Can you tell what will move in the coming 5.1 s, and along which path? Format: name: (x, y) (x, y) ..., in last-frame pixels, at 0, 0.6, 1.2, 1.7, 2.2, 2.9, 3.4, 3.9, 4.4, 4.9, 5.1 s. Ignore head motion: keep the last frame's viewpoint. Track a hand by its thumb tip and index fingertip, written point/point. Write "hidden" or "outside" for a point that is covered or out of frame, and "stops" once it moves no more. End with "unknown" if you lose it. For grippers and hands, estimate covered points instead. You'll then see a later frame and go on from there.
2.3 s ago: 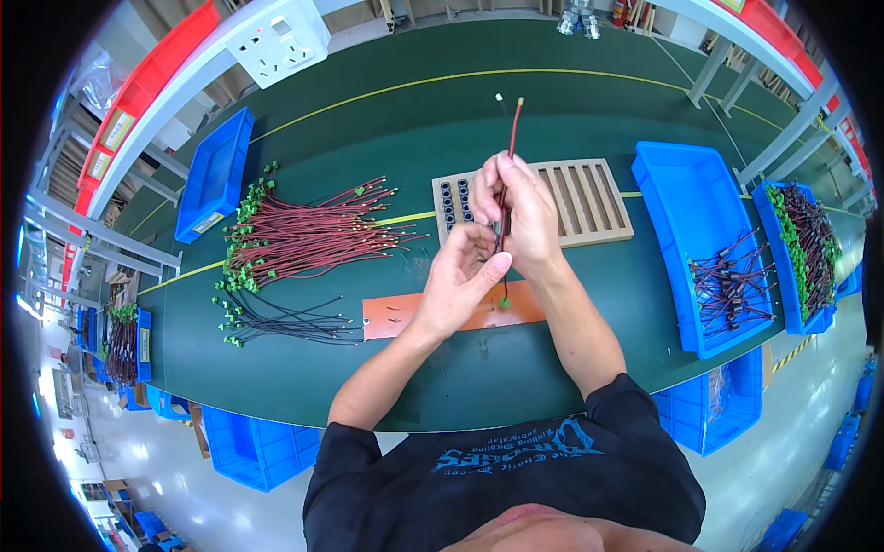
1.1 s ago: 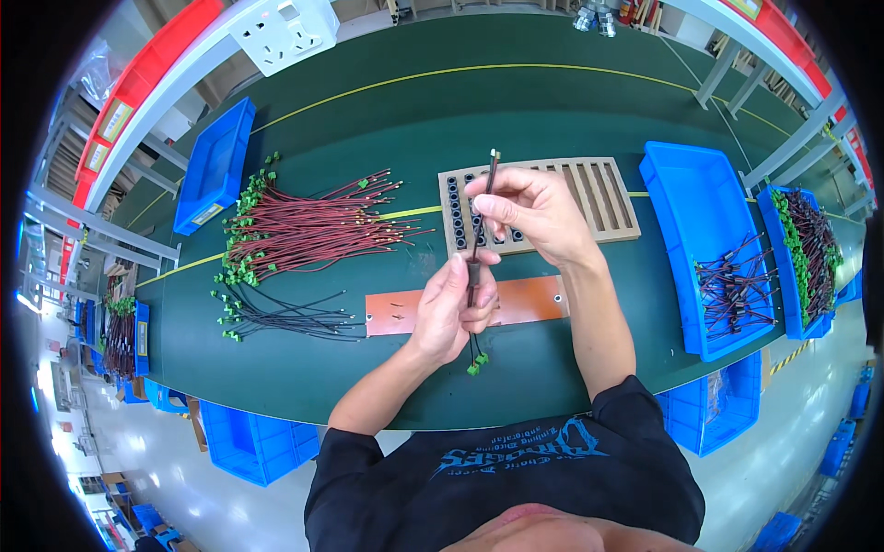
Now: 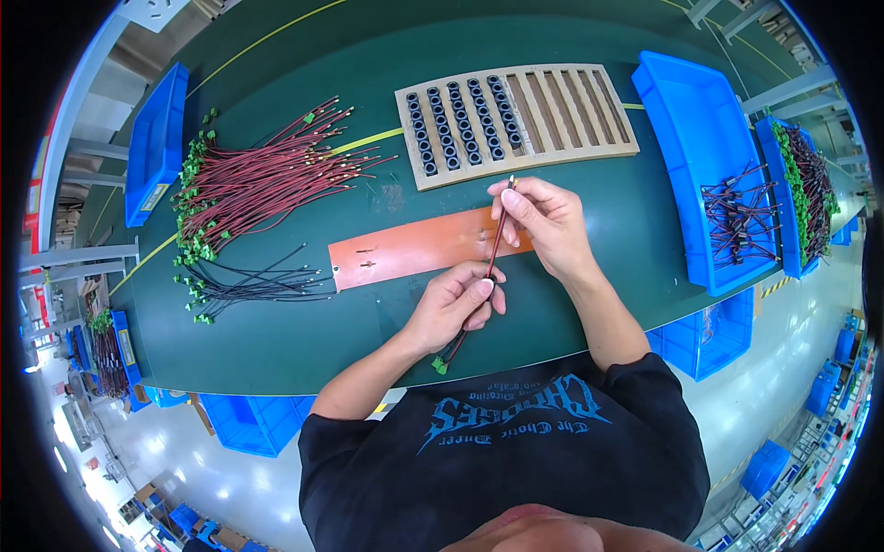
red and black wire assembly with ferrite core: (489, 280) (476, 277) (479, 270) (480, 273) (479, 271) (482, 261) (478, 271) (486, 270) (498, 253) (497, 261) (504, 263)
left hand: (486, 281)/(500, 279) (464, 268)/(492, 269) (469, 267)/(488, 259) (468, 269)/(487, 262) (465, 266)/(486, 262) (469, 265)/(490, 269) (461, 262)/(486, 278) (469, 262)/(496, 276) (489, 277)/(494, 281) (490, 276)/(492, 280) (498, 278)/(498, 283)
right hand: (508, 195)/(491, 195) (479, 229)/(472, 232) (483, 222)/(474, 216) (482, 231)/(473, 224) (473, 245)/(480, 252) (484, 229)/(491, 241) (474, 240)/(481, 251) (480, 233)/(487, 250) (498, 212)/(501, 228) (498, 221)/(492, 239) (501, 222)/(501, 243)

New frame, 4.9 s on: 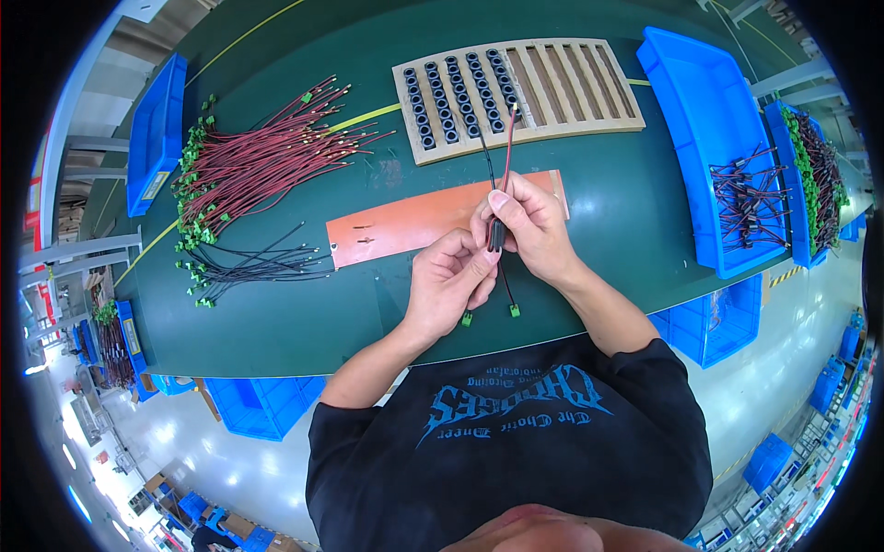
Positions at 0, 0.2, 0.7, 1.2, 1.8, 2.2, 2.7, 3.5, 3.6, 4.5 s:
red and black wire assembly with ferrite core: (496, 235) (504, 237) (514, 233) (510, 226) (501, 241) (495, 247) (503, 247) (544, 208) (545, 206) (517, 256)
left hand: (489, 251)/(492, 255) (498, 253)/(498, 258) (511, 258)/(508, 264) (499, 254)/(500, 258) (491, 223)/(509, 218) (483, 224)/(508, 235) (492, 240)/(517, 243) (507, 339)/(511, 325) (508, 339)/(512, 326) (517, 268)/(528, 248)
right hand: (497, 193)/(490, 212) (500, 194)/(500, 217) (510, 187)/(508, 210) (516, 179)/(506, 204) (514, 165)/(482, 175) (531, 153)/(499, 154) (546, 137)/(525, 152) (574, 112)/(555, 126) (574, 112)/(556, 127) (564, 164)/(540, 184)

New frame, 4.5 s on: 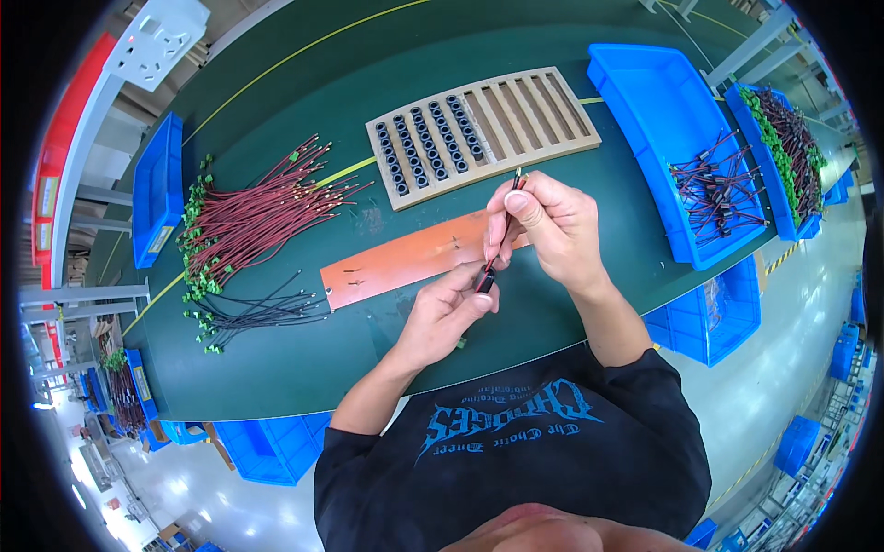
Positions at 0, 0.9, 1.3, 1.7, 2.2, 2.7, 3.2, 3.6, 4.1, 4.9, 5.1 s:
red and black wire assembly with ferrite core: (485, 280) (631, 219) (768, 159) (715, 172) hidden hidden hidden hidden hidden hidden hidden
left hand: (489, 292)/(500, 273) (477, 284)/(476, 269) (474, 287)/(473, 277) (477, 285)/(475, 276) (484, 282)/(481, 274) (377, 256)/(370, 251) (242, 225)/(241, 210) (122, 268)/(123, 263) (153, 300)/(153, 291) (207, 312)/(208, 299) (142, 350)/(141, 346)
right hand: (509, 191)/(492, 212) (652, 190)/(627, 206) (788, 149)/(768, 145) (715, 159)/(725, 169) (472, 150)/(487, 135) (479, 138)/(492, 133) (479, 131)/(493, 126) (481, 135)/(494, 130) (485, 136)/(496, 130) (502, 125)/(505, 119) (510, 116)/(507, 110)

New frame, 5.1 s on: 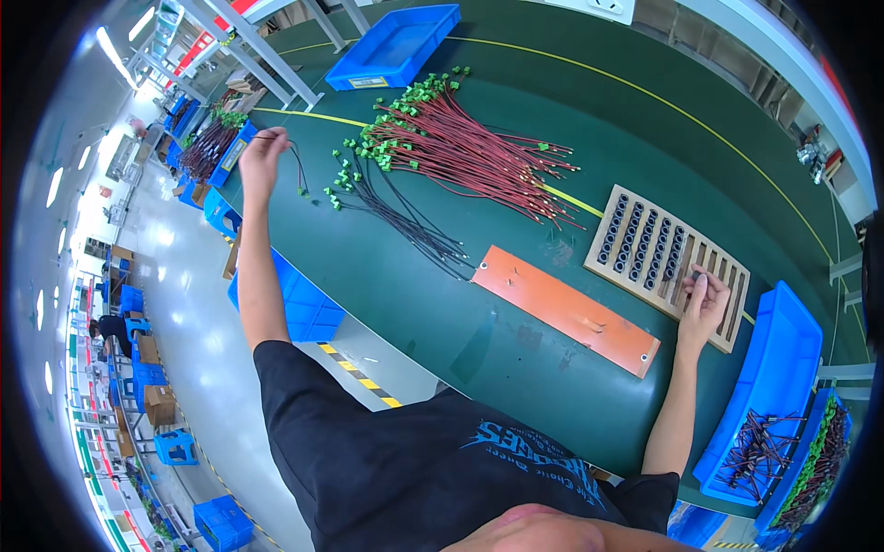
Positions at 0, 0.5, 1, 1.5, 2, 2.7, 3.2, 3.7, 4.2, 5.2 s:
red and black wire pair with green connectors: (283, 141) (449, 214) (569, 338) (588, 346) (593, 346) (601, 346) (601, 349) (624, 371) (589, 333) (573, 316)
dark cylindrical ferrite core: (698, 280) (679, 313) (650, 355) (642, 359) (661, 349) (631, 351) (635, 347) (604, 366) (567, 319) (554, 302)
left hand: (282, 137)/(284, 132) (463, 213)/(468, 210) (571, 348)/(574, 343) (585, 354)/(595, 349) (593, 352)/(597, 348) (596, 352)/(599, 350) (565, 346)/(561, 347) (549, 347)/(546, 343) (506, 289)/(521, 266) (505, 273)/(510, 265)
right hand: (702, 279)/(704, 272) (705, 295)/(699, 285) (652, 354)/(653, 330) (635, 356)/(639, 332) (664, 351)/(663, 324) (634, 355)/(633, 327) (640, 349)/(635, 329) (593, 374)/(588, 359) (557, 317)/(551, 305) (545, 301)/(540, 292)

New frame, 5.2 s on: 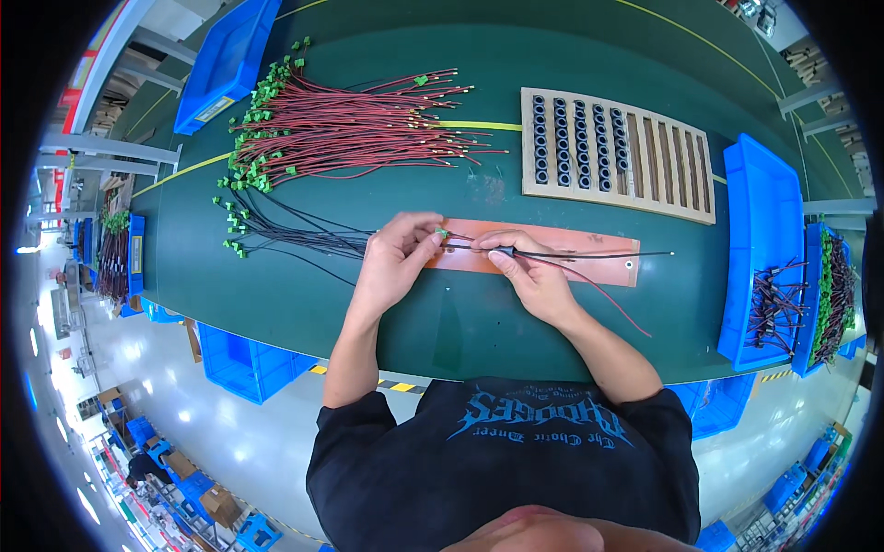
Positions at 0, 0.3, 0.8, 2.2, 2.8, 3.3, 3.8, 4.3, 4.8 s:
red and black wire pair with green connectors: (532, 255) (532, 252) (531, 256) (525, 239) (474, 224) (459, 214) (528, 225) (528, 246) (557, 216)
dark cylindrical ferrite core: (504, 251) (505, 249) (504, 253) (502, 243) (490, 246) (502, 241) (513, 245) (537, 275) (564, 230)
left hand: (437, 242)/(439, 230) (422, 249)/(428, 235) (429, 255)/(437, 241) (435, 245)/(445, 221) (450, 228)/(473, 194) (424, 172)/(424, 155) (506, 216)/(513, 202) (515, 219)/(515, 213) (527, 223)/(524, 215)
right hand: (495, 256)/(484, 247) (495, 254)/(483, 246) (493, 261)/(482, 249) (495, 254)/(485, 237) (484, 256)/(482, 240) (491, 248)/(488, 232) (503, 250)/(500, 227) (536, 273)/(541, 257) (569, 229)/(574, 224)

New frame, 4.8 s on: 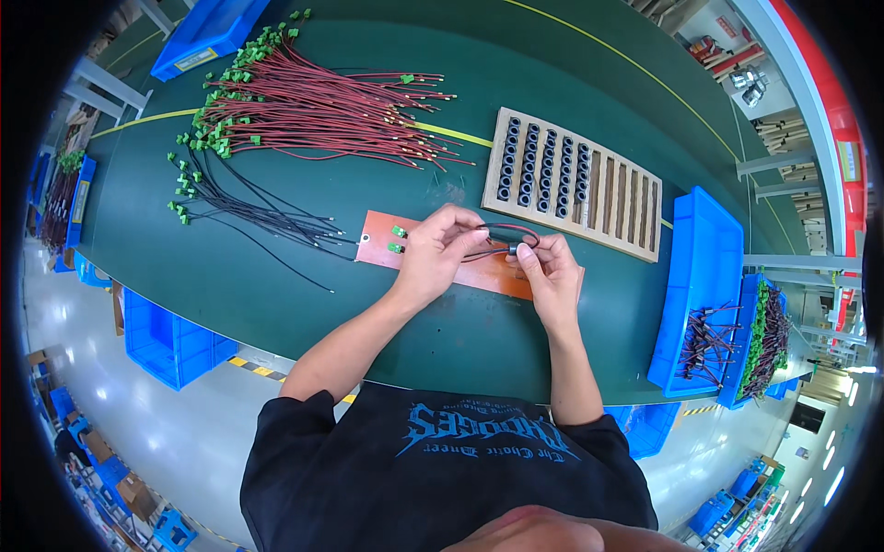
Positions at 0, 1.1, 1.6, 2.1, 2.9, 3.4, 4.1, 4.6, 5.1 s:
red and black wire pair with green connectors: (511, 233) (511, 253) (520, 253) (513, 244) (509, 249) (513, 256) (508, 258) (505, 247) (502, 254)
left hand: (482, 236)/(479, 228) (485, 251)/(485, 247) (501, 258)/(499, 255) (493, 255)/(493, 249) (489, 254)/(487, 248) (490, 256)/(491, 252) (486, 257)/(490, 252) (488, 251)/(482, 245) (488, 262)/(480, 255)
right hand: (521, 248)/(525, 244) (527, 248)/(540, 251) (528, 249)/(541, 254) (525, 248)/(541, 252) (521, 256)/(535, 255) stops

